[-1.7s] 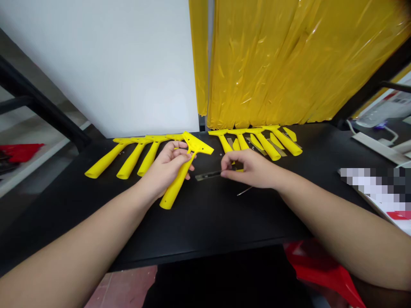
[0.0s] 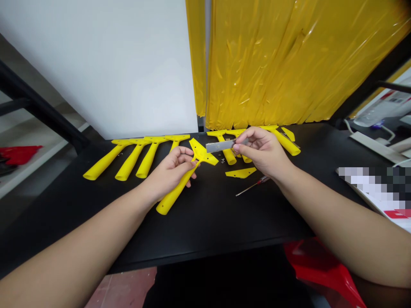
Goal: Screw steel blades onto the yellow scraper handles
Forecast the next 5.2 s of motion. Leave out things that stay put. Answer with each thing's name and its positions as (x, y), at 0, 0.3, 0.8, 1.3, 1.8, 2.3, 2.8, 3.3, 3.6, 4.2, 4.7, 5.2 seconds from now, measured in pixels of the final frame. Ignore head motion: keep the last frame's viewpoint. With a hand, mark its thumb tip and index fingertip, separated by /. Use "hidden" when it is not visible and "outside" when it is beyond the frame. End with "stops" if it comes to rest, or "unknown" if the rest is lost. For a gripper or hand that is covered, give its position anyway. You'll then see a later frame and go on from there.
yellow scraper handle: (182, 181) (182, 186) (186, 200) (185, 202) (185, 196) (185, 194) (183, 192) (182, 191) (182, 189) (183, 184) (191, 197) (190, 199)
steel blade: (222, 145) (232, 147) (222, 172) (222, 173) (215, 166) (213, 164) (210, 161) (209, 160) (209, 156) (204, 149) (218, 169) (219, 172)
yellow clamp plate: (241, 173) (241, 173) (241, 173) (241, 173) (241, 173) (237, 176) (234, 172) (234, 177) (226, 176) (228, 158) (222, 164) (222, 166)
left hand: (199, 163)/(192, 156) (201, 164)/(195, 157) (214, 178)/(215, 175) (217, 177)/(215, 176) (208, 171)/(207, 171) (205, 170)/(206, 170) (202, 167)/(203, 169) (201, 166)/(202, 165) (200, 163)/(200, 163) (197, 160)/(198, 154) (212, 171)/(215, 166) (214, 172)/(216, 168)
right hand: (232, 147)/(238, 144) (236, 145)/(245, 132) (217, 172)/(219, 158) (213, 176)/(218, 164) (232, 162)/(236, 164) (244, 179)/(240, 178) (242, 179)/(237, 175) (242, 180)/(238, 178) (232, 182)/(226, 175) (230, 164)/(232, 163) (215, 169)/(223, 164) (218, 170)/(229, 166)

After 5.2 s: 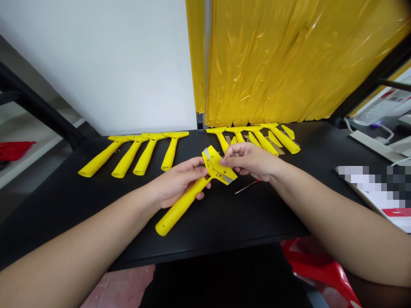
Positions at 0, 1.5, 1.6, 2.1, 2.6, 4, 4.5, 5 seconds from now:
yellow scraper handle: (188, 197) (189, 198) (188, 199) (181, 207) (180, 205) (176, 203) stops
yellow clamp plate: (222, 163) (218, 170) (218, 170) (214, 177) (211, 175) (205, 176) stops
left hand: (213, 170)/(215, 166) (215, 172)/(214, 170) (215, 172)/(215, 168) (215, 168)/(213, 170) (215, 170)/(209, 170) (206, 174)/(205, 173) stops
right hand: (217, 167)/(228, 163) (212, 172)/(222, 169) (212, 173)/(221, 164) (207, 180)/(213, 166) (208, 191)/(216, 182) (224, 151)/(218, 155) (225, 164)/(225, 165) (228, 174)/(230, 181)

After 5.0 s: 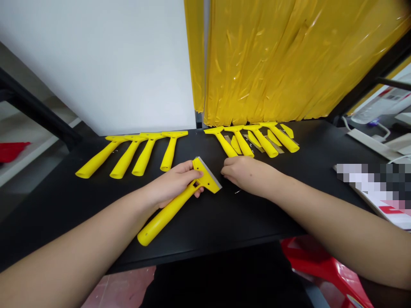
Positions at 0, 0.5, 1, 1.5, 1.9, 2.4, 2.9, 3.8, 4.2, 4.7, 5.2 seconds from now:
yellow scraper handle: (177, 204) (179, 202) (185, 208) (186, 213) (188, 212) (185, 207) (184, 207) (183, 206) (184, 205) (185, 203) (183, 207)
steel blade: (211, 172) (214, 174) (224, 182) (226, 186) (226, 180) (221, 171) (221, 178) (216, 171) (215, 168) (213, 163) (217, 170)
yellow clamp plate: (206, 176) (210, 178) (218, 184) (221, 189) (220, 183) (216, 176) (216, 181) (212, 176) (212, 173) (210, 169) (212, 174)
small metal nut: hidden hidden (216, 172) (215, 179) (212, 173) (208, 166) (208, 171) (205, 168) (204, 165) (202, 162) (203, 165)
small metal nut: hidden hidden hidden hidden hidden (227, 174) (226, 175) (216, 183) hidden hidden hidden
left hand: (207, 174)/(207, 175) (210, 175)/(214, 176) (220, 183)/(219, 184) (224, 189)/(224, 187) (225, 182)/(224, 181) (218, 175)/(220, 172) (217, 178)/(206, 158) (211, 174)/(201, 160) (211, 172)/(200, 158) (210, 169)/(198, 155) (211, 171)/(204, 159)
right hand: (227, 173)/(229, 181) (230, 172)/(224, 175) (216, 176)/(216, 174) (212, 183)/(218, 169) (212, 177)/(215, 162) (220, 158)/(220, 157) (228, 174)/(226, 177) (218, 182)/(218, 183) (213, 184)/(219, 172) (209, 180)/(215, 167) (211, 182)/(212, 171)

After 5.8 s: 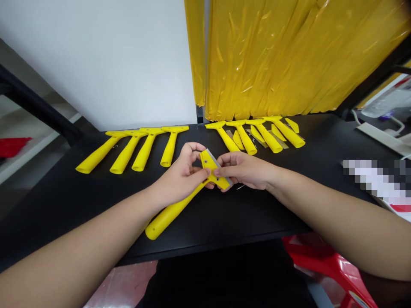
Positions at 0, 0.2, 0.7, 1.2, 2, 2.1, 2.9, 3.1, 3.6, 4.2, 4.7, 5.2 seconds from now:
yellow scraper handle: (183, 201) (185, 193) (186, 179) (185, 180) (183, 180) (180, 179) (180, 176) (180, 177) (184, 180) (189, 187) (183, 177) (183, 172)
steel blade: (220, 166) (223, 163) (226, 160) (227, 160) (212, 135) (208, 135) (213, 136) (214, 137) (214, 137) (221, 142) (215, 141) (199, 126)
yellow clamp plate: (215, 171) (218, 167) (220, 163) (221, 163) hidden hidden hidden hidden hidden hidden hidden hidden
small red-handled screwdriver: (254, 180) (254, 180) (254, 180) (254, 180) (254, 180) (254, 180) (254, 180) (254, 180) (254, 180) (254, 180) (258, 179) (239, 151)
small metal screw: hidden hidden hidden hidden (232, 169) (232, 169) (240, 149) (237, 151) (224, 156) (222, 155) (220, 154) (207, 140)
left hand: (214, 169)/(205, 152) (211, 174)/(211, 152) (204, 177)/(222, 168) (203, 178)/(220, 174) (205, 163)/(195, 151) (202, 158)/(192, 146) (199, 161)/(194, 147) (199, 161)/(194, 149) (204, 164)/(200, 148) (211, 170)/(202, 156) (202, 160)/(196, 147) (199, 153)/(185, 143)
right hand: (209, 179)/(216, 173) (210, 173)/(221, 169) (213, 167)/(227, 164) (215, 166)/(226, 164) (234, 157)/(234, 160) (236, 166)/(235, 167) (240, 153)/(245, 152) (237, 153)/(245, 150) (228, 159)/(228, 160) (223, 169)/(235, 150) (270, 177)/(264, 177) (240, 160)/(244, 158)

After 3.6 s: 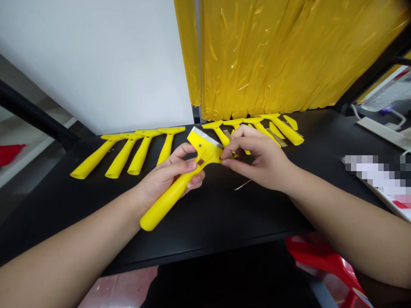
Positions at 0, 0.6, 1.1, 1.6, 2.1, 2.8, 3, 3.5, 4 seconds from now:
yellow scraper handle: (180, 184) (184, 192) (179, 180) (178, 176) (179, 179) stops
steel blade: (209, 139) (216, 144) (210, 142) (193, 128) stops
small red-handled screwdriver: (247, 182) (247, 182) (256, 179) (235, 152) (235, 153) (234, 153) (233, 153) (231, 147) (230, 144)
small metal screw: (220, 158) (218, 157) (216, 156) (201, 142) (204, 144) (203, 145) (202, 145) (201, 144) (199, 141)
left hand: (199, 166)/(195, 150) (206, 173)/(198, 158) (198, 163)/(192, 149) (194, 156)/(179, 146) (196, 157)/(182, 148) (195, 158)/(183, 148) (195, 158)/(183, 148) (197, 160)/(184, 149) (196, 159)/(181, 150)
right hand: (224, 161)/(224, 161) (220, 172)/(232, 151) (269, 177)/(263, 177) (237, 160)/(242, 159) (236, 161)/(241, 159) (236, 161)/(242, 159) (236, 162)/(241, 160) (235, 148)/(241, 156) (232, 146)/(236, 151)

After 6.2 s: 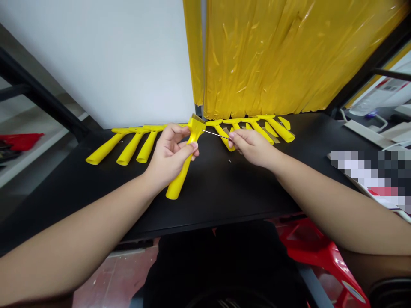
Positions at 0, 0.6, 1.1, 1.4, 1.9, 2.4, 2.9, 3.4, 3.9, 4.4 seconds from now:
yellow scraper handle: (184, 162) (185, 163) (186, 167) (185, 168) (174, 155) (178, 158) (188, 176) (189, 179) stops
steel blade: (199, 118) (200, 119) (205, 124) (198, 122) (189, 119) (197, 124) (221, 146) (222, 146) (223, 145) (225, 146)
small red-handled screwdriver: (228, 138) (225, 139) (230, 141) (227, 141) (237, 153) (240, 137) (235, 139) (229, 140) stops
small metal screw: (230, 161) (230, 161) (230, 161) (230, 161) (230, 161) (228, 144) (217, 147) (215, 150) hidden hidden
left hand: (200, 148)/(184, 137) (199, 148)/(185, 140) (203, 150)/(190, 142) (203, 154)/(191, 145) (188, 137)/(179, 127) (194, 139)/(188, 130) (215, 159)/(207, 151) (216, 161)/(208, 153) (216, 167)/(208, 157) (216, 166)/(213, 155)
right hand: (228, 134)/(230, 148) (225, 138)/(230, 147) (225, 143)/(223, 147) (223, 142)/(228, 148) (236, 161)/(231, 162) (229, 146)/(230, 147) (220, 148)/(220, 149) (217, 152)/(217, 152) (213, 156)/(228, 148) (215, 159)/(227, 151)

